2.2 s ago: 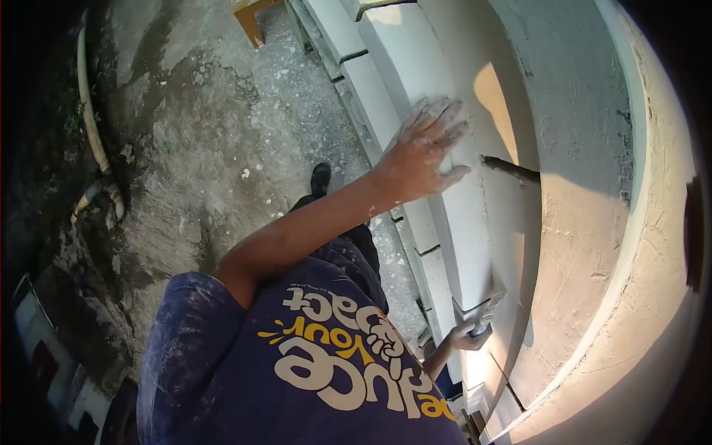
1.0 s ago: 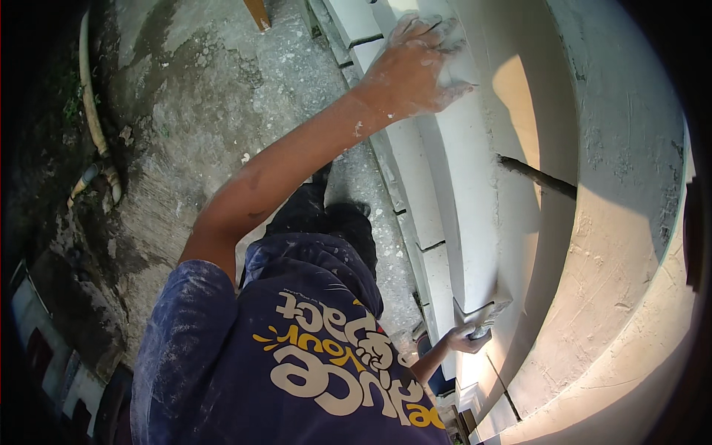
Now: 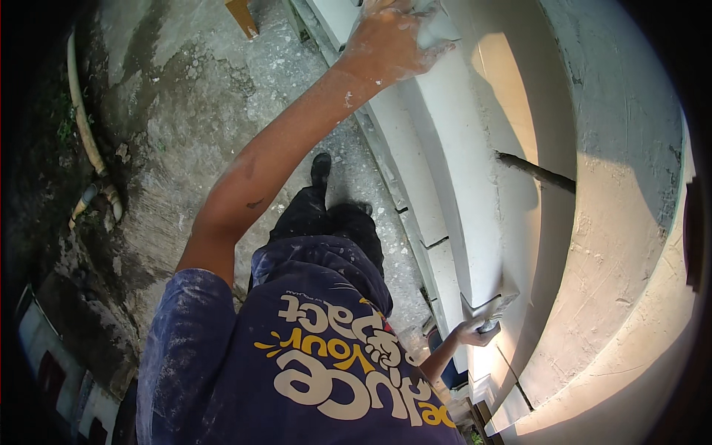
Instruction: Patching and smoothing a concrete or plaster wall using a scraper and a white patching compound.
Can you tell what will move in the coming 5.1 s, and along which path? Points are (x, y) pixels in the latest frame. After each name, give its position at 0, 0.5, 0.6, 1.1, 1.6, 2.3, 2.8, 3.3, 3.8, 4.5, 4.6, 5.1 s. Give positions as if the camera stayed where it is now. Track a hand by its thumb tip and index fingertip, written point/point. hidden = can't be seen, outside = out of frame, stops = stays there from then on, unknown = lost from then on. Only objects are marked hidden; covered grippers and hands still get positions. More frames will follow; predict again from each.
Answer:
white sanding block: (429, 27) (438, 88) (421, 25) (441, 79) (422, 29) (433, 64) (429, 55) (434, 50) (441, 98) (447, 115) (429, 58) (443, 65)
left hand: (452, 54)/(437, 20) (456, 111)/(457, 63) (443, 50)/(425, 15) (460, 104)/(457, 55) (449, 67)/(441, 27) (444, 87)/(454, 49) (438, 76)/(443, 35) (446, 77)/(447, 36) (450, 112)/(456, 72) (454, 140)/(461, 99) (442, 79)/(440, 41) (456, 88)/(450, 49)

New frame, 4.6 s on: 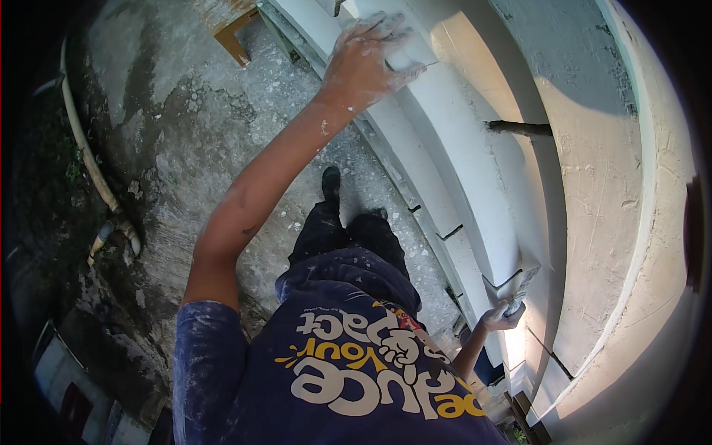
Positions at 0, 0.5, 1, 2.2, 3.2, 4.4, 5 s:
metal putty scraper: (521, 293) (519, 292) (515, 293) (514, 318) (505, 312) (499, 308) (471, 188)
white sanding block: (403, 50) (417, 54) (457, 137) (460, 123) (440, 111) (453, 160) (484, 160)
left hand: (418, 66)/(409, 32) (433, 72)/(419, 38) (465, 158)/(461, 125) (479, 139)/(466, 105) (459, 127)/(449, 91) (464, 181)/(464, 144) (447, 182)/(445, 146)
right hand: (508, 298)/(509, 301) (507, 297)/(511, 298) (504, 300)/(507, 300) (492, 317)/(506, 308) (491, 317)/(500, 304) (490, 312)/(501, 303) (467, 233)/(484, 209)

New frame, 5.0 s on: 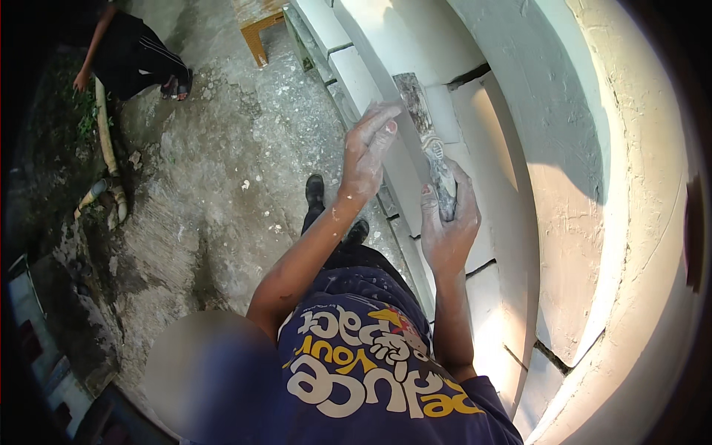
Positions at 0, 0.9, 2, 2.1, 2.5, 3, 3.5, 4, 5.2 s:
metal putty scraper: (429, 142) (244, 178) (257, 172) (254, 168) (290, 10) hidden hidden hidden hidden
white sanding block: (442, 115) (428, 111) (384, 36) (396, 56) (383, 31) (410, 78) (425, 107) (384, 43) (371, 14)
left hand: (402, 129)/(405, 103) (248, 178)/(252, 183) (259, 177)/(258, 184) (257, 171)/(255, 179) (292, 2)/outside outside outside outside outside
right hand: (426, 190)/(445, 167) (417, 138)/(429, 97) (392, 69)/(393, 42) (397, 85)/(399, 56) (390, 68)/(391, 41) (405, 108)/(405, 79) (417, 130)/(419, 100) (388, 75)/(393, 46) (384, 51)/(381, 22)

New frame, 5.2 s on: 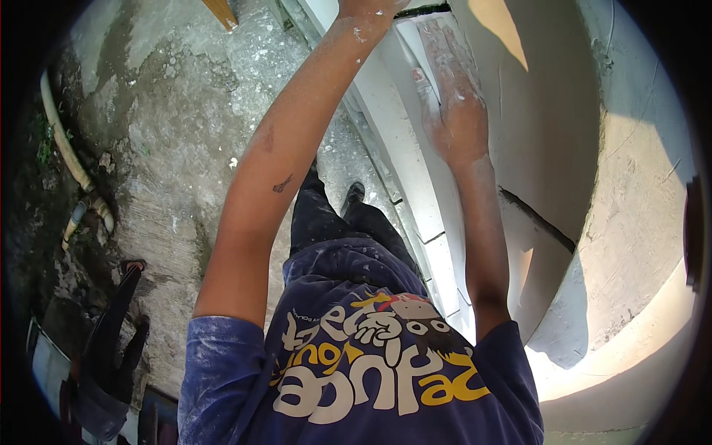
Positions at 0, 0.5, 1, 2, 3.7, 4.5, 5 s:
white sanding block: (429, 56) (447, 92) (456, 156) (440, 141) (464, 223) (464, 271) (467, 284)
right hand: (431, 101)/(434, 58) (442, 111)/(443, 77) (449, 165)/(450, 129) (431, 162)/(433, 126) (452, 227)/(455, 198) (451, 270)/(460, 250) (420, 204)/(433, 171)

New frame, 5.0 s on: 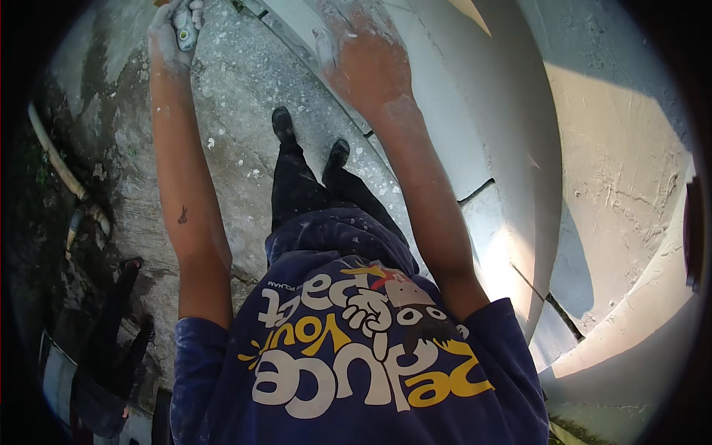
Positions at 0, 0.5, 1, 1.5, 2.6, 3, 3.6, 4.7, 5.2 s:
metal putty scraper: (185, 22) (279, 273) (243, 153) (322, 147) (304, 171) (310, 165) (306, 167) (364, 175) (433, 185)
white sanding block: (449, 172) (464, 196) (454, 164) (452, 165) (462, 173) (457, 151) (452, 172) (464, 197) (452, 221)
left hand: (171, 10)/(186, 3) (278, 269)/(282, 277) (249, 161)/(249, 162) (323, 158)/(314, 159) (311, 181)/(304, 185) (317, 175)/(310, 179) (314, 177)/(306, 181) (374, 191)/(371, 172) (442, 203)/(442, 185)
right hand: (324, 54)/(321, 10) (464, 210)/(450, 182) (439, 174)/(422, 154) (436, 176)/(429, 151) (445, 182)/(438, 166) (441, 163)/(434, 140) (439, 186)/(452, 157) (446, 215)/(449, 189) (436, 232)/(452, 208)

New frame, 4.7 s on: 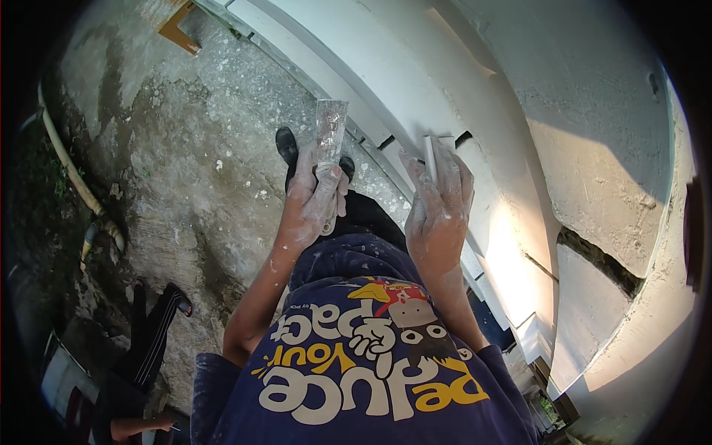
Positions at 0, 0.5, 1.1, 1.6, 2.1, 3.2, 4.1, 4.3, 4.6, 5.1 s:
metal putty scraper: (328, 154) (401, 151) (400, 144) (398, 140) (402, 137) (258, 225) (275, 187) (272, 189) (271, 177) (287, 172)
white sanding block: (439, 161) (429, 189) (429, 183) (425, 180) (425, 176) (436, 146) (409, 128) (414, 128) (416, 134) (416, 143)
left hand: (338, 167)/(338, 151) (413, 170)/(413, 152) (407, 160)/(407, 144) (401, 163)/(402, 139) (407, 158)/(410, 148) (255, 213)/(258, 214) (274, 181)/(278, 184) (273, 186)/(277, 185) (272, 174)/(277, 177) (288, 168)/(293, 171)
right hand: (424, 187)/(418, 151) (412, 206)/(424, 173) (411, 203)/(422, 167) (403, 203)/(415, 165) (401, 202)/(415, 163) (436, 167)/(425, 129) (417, 157)/(412, 117) (418, 145)/(414, 105) (416, 158)/(416, 120) (415, 163)/(414, 126)

